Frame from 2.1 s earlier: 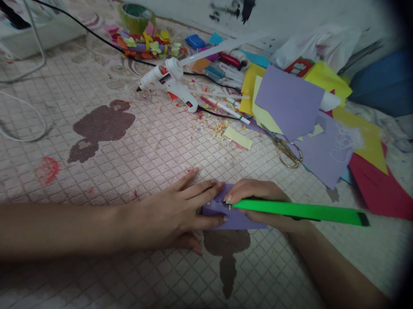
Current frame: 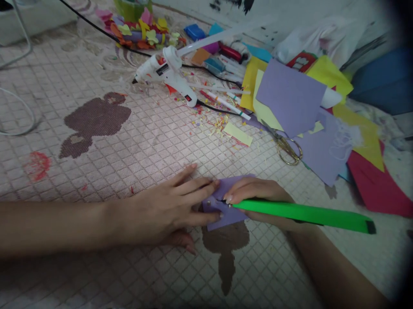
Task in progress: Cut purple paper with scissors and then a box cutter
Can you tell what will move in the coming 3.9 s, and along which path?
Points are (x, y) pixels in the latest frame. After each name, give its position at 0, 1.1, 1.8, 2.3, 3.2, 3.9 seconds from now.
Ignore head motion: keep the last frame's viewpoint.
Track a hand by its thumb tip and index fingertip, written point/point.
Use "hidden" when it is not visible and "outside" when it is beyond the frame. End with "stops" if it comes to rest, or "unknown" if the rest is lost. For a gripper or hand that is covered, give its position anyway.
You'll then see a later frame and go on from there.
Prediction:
left hand: (196, 244)/(222, 219) (195, 239)/(221, 215) (200, 251)/(223, 216) (192, 233)/(216, 212) (187, 228)/(217, 216) (197, 243)/(226, 222)

